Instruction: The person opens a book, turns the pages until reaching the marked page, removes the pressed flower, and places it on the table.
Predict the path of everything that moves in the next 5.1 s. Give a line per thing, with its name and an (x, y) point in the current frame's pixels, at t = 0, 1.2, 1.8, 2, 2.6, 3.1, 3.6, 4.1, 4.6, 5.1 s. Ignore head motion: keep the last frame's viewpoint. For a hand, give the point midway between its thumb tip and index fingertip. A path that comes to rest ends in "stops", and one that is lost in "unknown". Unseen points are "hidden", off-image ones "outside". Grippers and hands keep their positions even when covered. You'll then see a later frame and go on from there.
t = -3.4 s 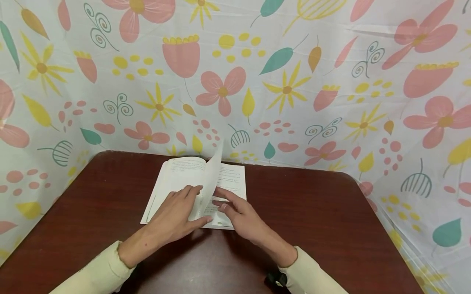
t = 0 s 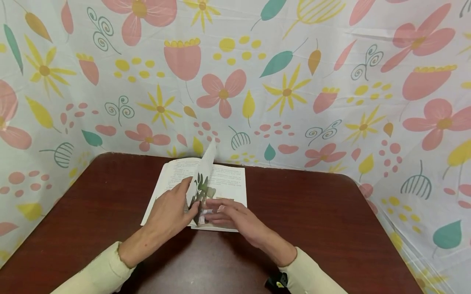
left hand: (202, 190) (203, 206) (203, 207) (203, 207) (208, 210) (209, 196) (198, 184) (198, 195) (199, 205) (198, 207)
right hand: (219, 207) (226, 218) (230, 208) (235, 194) (230, 193) (220, 198) (236, 200) (242, 208) (242, 213) (246, 213)

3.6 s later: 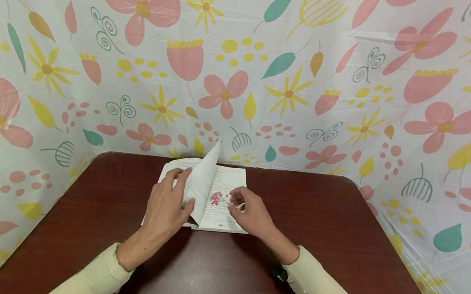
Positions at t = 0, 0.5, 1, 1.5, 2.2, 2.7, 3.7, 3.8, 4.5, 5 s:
pink pressed flower sprig: (222, 198) (222, 198) (222, 200) (223, 198) (226, 196) (233, 191) (249, 183) (250, 184) (262, 180) (268, 181)
left hand: (199, 184) (199, 195) (200, 205) (199, 208) stops
right hand: (237, 201) (242, 209) (242, 214) (246, 214) (249, 214) (255, 210) (268, 202) (269, 201) (279, 197) (284, 197)

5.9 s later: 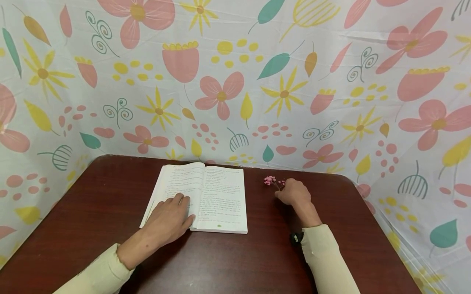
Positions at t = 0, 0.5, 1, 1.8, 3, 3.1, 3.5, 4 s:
illustrated paperback book: (199, 197) (199, 197) (199, 197) (199, 197) (201, 196) (202, 195) (212, 195) (220, 197)
left hand: (197, 211) (197, 211) (197, 211) (197, 212) (214, 237) (216, 238) (224, 241) (235, 252)
right hand: (289, 195) (290, 197) (291, 195) (293, 195) (285, 196) (284, 195) (279, 198) (284, 200)

